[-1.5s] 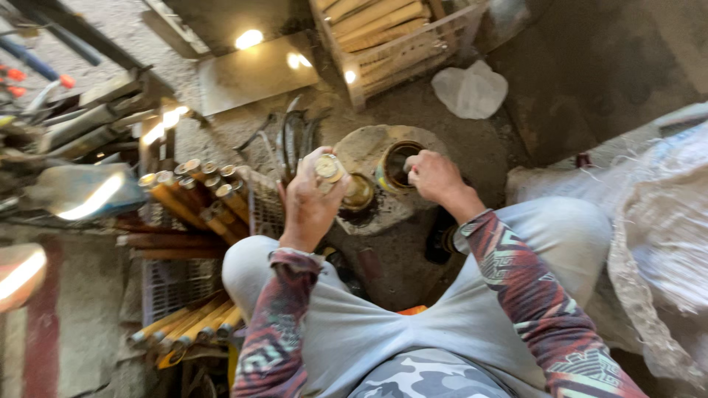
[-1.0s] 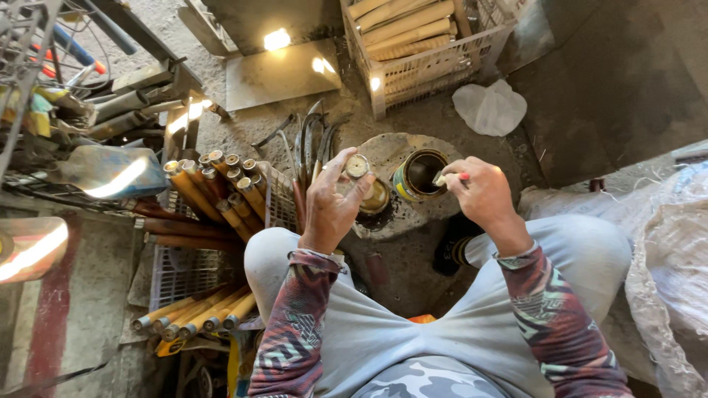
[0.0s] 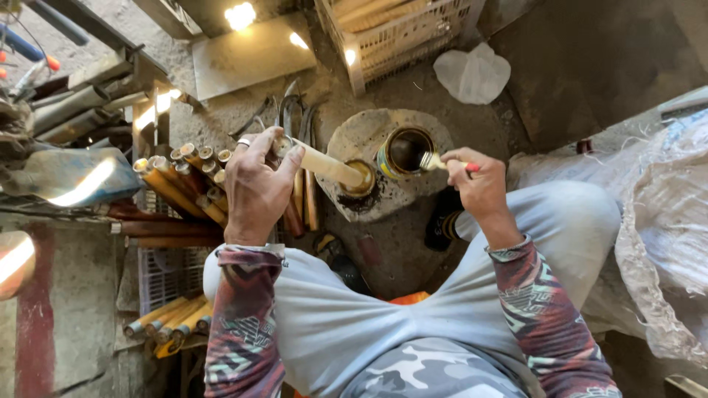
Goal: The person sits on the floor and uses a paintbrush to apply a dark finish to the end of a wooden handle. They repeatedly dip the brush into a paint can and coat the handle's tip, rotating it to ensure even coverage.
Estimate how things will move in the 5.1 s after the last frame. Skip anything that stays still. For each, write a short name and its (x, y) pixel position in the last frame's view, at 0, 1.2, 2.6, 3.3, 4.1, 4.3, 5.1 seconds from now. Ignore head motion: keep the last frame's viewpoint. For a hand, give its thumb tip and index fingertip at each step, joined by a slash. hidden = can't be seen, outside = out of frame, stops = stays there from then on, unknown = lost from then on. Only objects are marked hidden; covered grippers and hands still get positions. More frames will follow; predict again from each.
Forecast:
paintbrush with red-tipped handle: (445, 164) (367, 176) (354, 172) (388, 192) (376, 194) (372, 194) (375, 198)
wooden handle with metal ferrule: (321, 164) (297, 165) (301, 171) (296, 177) (292, 173) (293, 170) (308, 168)
left hand: (298, 149)/(279, 130) (253, 151)/(236, 139) (265, 164)/(253, 144) (240, 165)/(229, 144) (253, 152)/(233, 145) (270, 147)/(246, 148) (304, 139)/(276, 147)
right hand: (452, 161)/(442, 160) (385, 179)/(376, 173) (386, 173)/(369, 165) (397, 193)/(393, 187) (382, 194)/(378, 188) (377, 195)/(374, 187) (390, 197)/(382, 191)

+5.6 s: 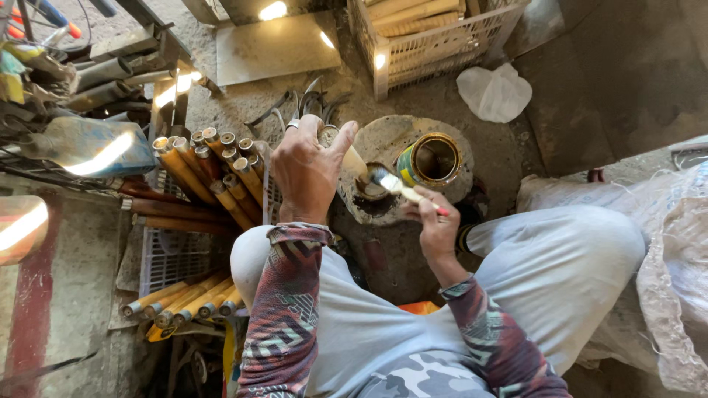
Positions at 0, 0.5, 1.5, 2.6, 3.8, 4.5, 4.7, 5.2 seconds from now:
paintbrush with red-tipped handle: (407, 193) (403, 193) (397, 195) (392, 198) (372, 190) (383, 185) (384, 185) (390, 192)
wooden handle with metal ferrule: (351, 158) (354, 164) (364, 164) (354, 165) (345, 150) (340, 153) (341, 153) (347, 151)
left hand: (352, 126)/(322, 133) (359, 135)/(334, 127) (376, 133)/(351, 141) (357, 138)/(334, 132) (358, 137)/(335, 142) (354, 146)/(330, 150) (355, 145)/(333, 150) (362, 145)/(341, 147)
right hand: (425, 200)/(415, 190) (416, 194)/(406, 187) (411, 197)/(401, 188) (401, 199)/(395, 192) (377, 190)/(372, 184) (385, 187)/(381, 180) (389, 186)/(384, 176) (399, 193)/(395, 187)

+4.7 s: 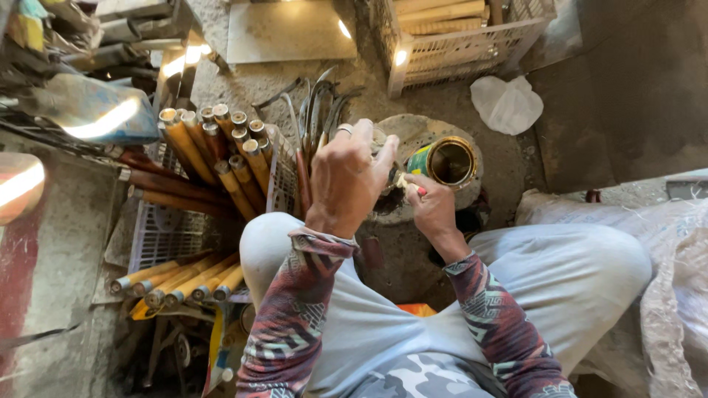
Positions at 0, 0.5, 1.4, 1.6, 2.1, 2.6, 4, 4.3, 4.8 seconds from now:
paintbrush with red-tipped handle: (405, 184) (407, 191) (414, 192) (424, 190) (414, 192) (410, 196) (399, 195) (401, 192) (397, 184)
wooden handle with metal ferrule: (378, 147) (384, 146) (392, 161) (392, 157) (381, 151) (376, 153) (374, 147) stops
left hand: (394, 140)/(370, 143) (400, 141)/(377, 140) (404, 131)/(375, 137) (405, 129)/(376, 136) (383, 109)/(355, 122) (383, 113)/(354, 129) (392, 139)/(365, 143) stops
right hand: (410, 185)/(406, 175) (417, 193)/(412, 187) (431, 195)/(419, 186) (444, 195)/(429, 184) (437, 203)/(426, 191) (422, 201)/(415, 192) (400, 197)/(398, 189) (409, 194)/(401, 184) (396, 194)/(394, 183)

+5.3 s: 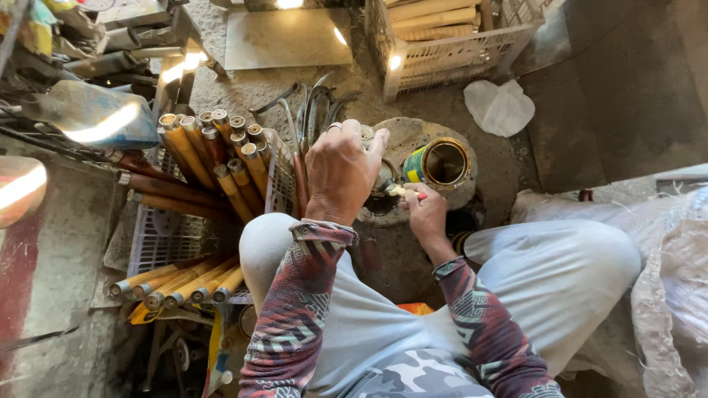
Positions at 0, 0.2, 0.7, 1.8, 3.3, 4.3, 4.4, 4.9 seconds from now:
paintbrush with red-tipped handle: (400, 191) (398, 190) (397, 193) (405, 190) (405, 194) (407, 199) (411, 198) (418, 195)
wooden handle with metal ferrule: (368, 144) (366, 142) (367, 143) (386, 160) (378, 148) stops
left hand: (386, 134)/(360, 140) (385, 134)/(359, 141) (385, 134)/(361, 140) (393, 134)/(369, 127) (365, 142)/(370, 110) (354, 132)/(350, 106) (357, 130)/(353, 103) (370, 125)/(346, 109)
right hand: (409, 190)/(405, 187) (409, 190)/(402, 185) (408, 193)/(400, 188) (413, 192)/(405, 186) (418, 197)/(410, 188) (423, 205)/(412, 196) (426, 201)/(416, 192) (430, 198)/(423, 188)

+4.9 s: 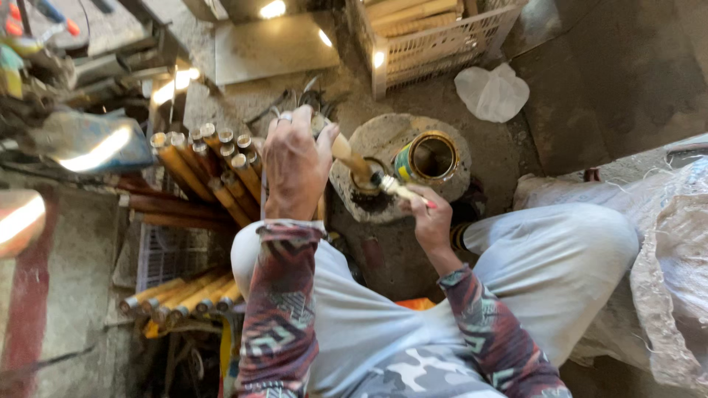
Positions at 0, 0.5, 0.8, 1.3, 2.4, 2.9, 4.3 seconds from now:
paintbrush with red-tipped handle: (402, 191) (386, 186) (382, 195) (364, 187) (371, 192) (372, 185) (388, 195)
wooden handle with metal ferrule: (344, 151) (341, 150) (341, 149) (345, 146) (337, 131) hidden (340, 149)
left hand: (337, 127)/(312, 114) (334, 127)/(312, 121) (335, 125)/(312, 111) (348, 125)/(325, 120) (346, 131)/(327, 128) (344, 142)/(329, 138) (346, 141)/(329, 136)
right hand: (414, 193)/(406, 184) (390, 194)/(386, 184) (387, 200)/(383, 190) (375, 211)/(360, 194) (381, 209)/(374, 201) (384, 200)/(370, 192) (405, 197)/(397, 191)

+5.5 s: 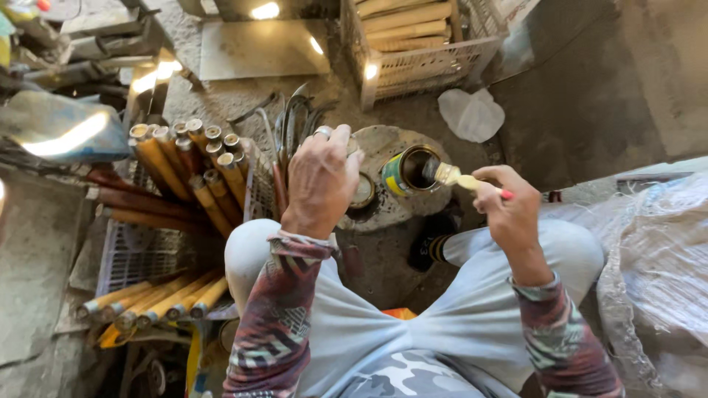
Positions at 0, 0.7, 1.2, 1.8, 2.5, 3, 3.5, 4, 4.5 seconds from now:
paintbrush with red-tipped handle: (466, 181) (420, 164) (427, 168) (461, 173) (473, 192) (429, 186) (415, 182) (413, 176) (408, 175)
wooden handle with metal ferrule: (354, 155) (356, 148) (360, 155) (362, 163) stops
left hand: (361, 155)/(349, 137) (359, 150)/(359, 127) (368, 152)/(352, 129) (369, 152)/(348, 134) (362, 144)/(353, 133) (354, 144)/(343, 127) (345, 141)/(335, 138) (345, 143)/(335, 129) (348, 145)/(338, 132)
right hand: (483, 183)/(475, 177) (414, 165)/(416, 163) (424, 163)/(427, 166) (477, 169)/(469, 165) (500, 195)/(487, 187) (466, 197)/(451, 186) (446, 191)/(432, 181) (449, 191)/(434, 180) (444, 184)/(430, 174)

